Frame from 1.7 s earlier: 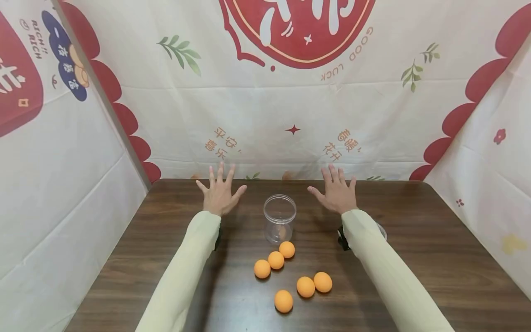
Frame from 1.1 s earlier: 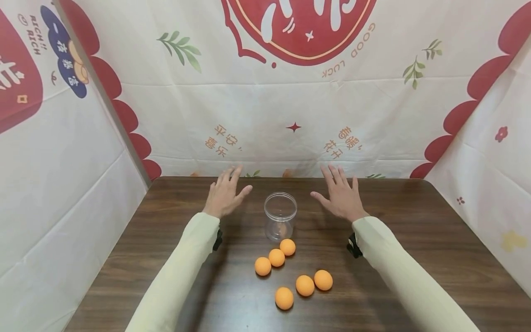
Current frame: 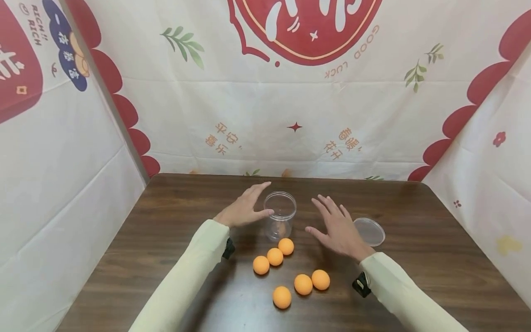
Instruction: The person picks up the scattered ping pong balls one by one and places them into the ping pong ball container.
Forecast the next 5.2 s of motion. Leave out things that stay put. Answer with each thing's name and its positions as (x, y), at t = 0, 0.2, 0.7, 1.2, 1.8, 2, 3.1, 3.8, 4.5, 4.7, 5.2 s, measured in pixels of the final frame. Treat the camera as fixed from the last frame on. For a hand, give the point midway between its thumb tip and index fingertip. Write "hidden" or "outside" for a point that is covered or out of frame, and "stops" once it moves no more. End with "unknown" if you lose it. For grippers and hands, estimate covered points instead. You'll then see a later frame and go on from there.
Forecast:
orange ping pong ball: (321, 279) (321, 279) (321, 279) (321, 279) (320, 280) (320, 280) (322, 278) (316, 242) (302, 206) (296, 200) (283, 198)
right hand: (318, 214) (316, 222) (312, 244) (311, 260) (314, 278) (316, 281) (322, 284) (316, 246) (303, 211) (296, 205) (285, 203)

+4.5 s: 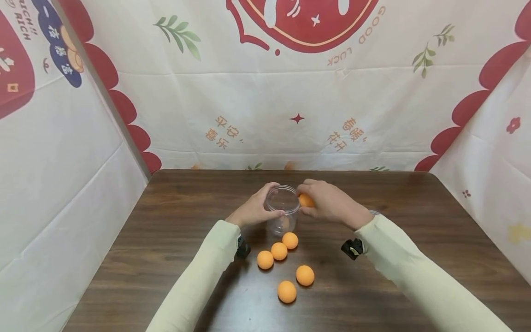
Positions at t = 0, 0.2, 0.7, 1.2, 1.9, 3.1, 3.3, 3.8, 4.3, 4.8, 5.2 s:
orange ping pong ball: (306, 200) (299, 194) (287, 192) (283, 197) (284, 198) (285, 213) stops
right hand: (307, 205) (300, 199) (288, 197) (284, 202) (284, 202) (285, 202) (286, 202) (284, 203) (296, 195) (314, 199) (317, 216)

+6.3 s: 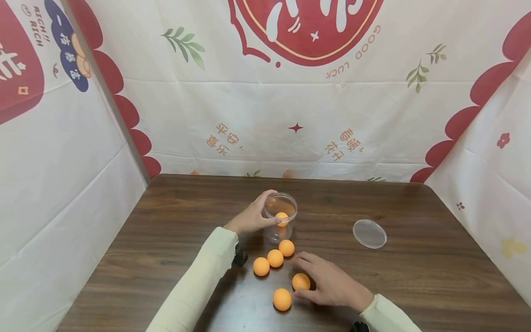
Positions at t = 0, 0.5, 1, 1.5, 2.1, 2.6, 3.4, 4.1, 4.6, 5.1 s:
orange ping pong ball: (301, 282) (301, 284) (300, 285) (304, 289) (307, 293) (309, 279) (309, 246) (301, 223) (286, 206) (278, 203)
right hand: (298, 279) (299, 291) (301, 297) (304, 296) (307, 299) (310, 285) (311, 251) (304, 229) (292, 210) (284, 208)

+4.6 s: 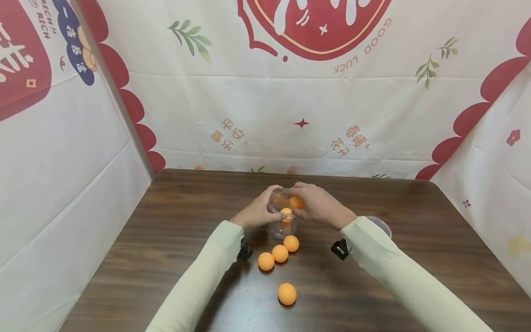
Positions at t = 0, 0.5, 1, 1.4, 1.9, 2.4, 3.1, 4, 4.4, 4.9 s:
orange ping pong ball: (296, 202) (287, 199) (287, 197) (289, 198) (281, 223) stops
right hand: (298, 206) (289, 204) (287, 205) (287, 205) (286, 205) (286, 206) (287, 206) (296, 220) (299, 238) (299, 245)

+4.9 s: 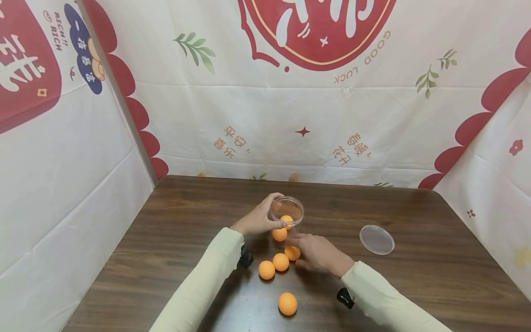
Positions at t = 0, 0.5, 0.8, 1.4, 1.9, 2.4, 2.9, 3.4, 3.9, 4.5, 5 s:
orange ping pong ball: (292, 252) (295, 259) (295, 260) (297, 260) (300, 254) (303, 244) (303, 220) (292, 205) (289, 208) (289, 210) (293, 228)
right hand: (299, 253) (297, 260) (297, 262) (298, 262) (302, 256) (303, 248) (303, 223) (294, 208) (291, 212) stops

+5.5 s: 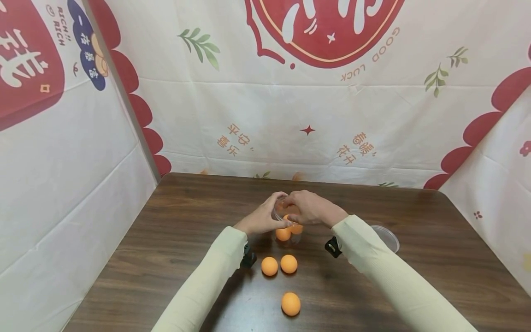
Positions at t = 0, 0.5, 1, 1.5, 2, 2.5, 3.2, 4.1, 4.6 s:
left hand: (297, 208) (297, 207) (297, 208) (298, 208) (297, 208) (285, 215) (291, 260) (285, 277) (284, 275)
right hand: (293, 214) (298, 209) (302, 206) (302, 209) stops

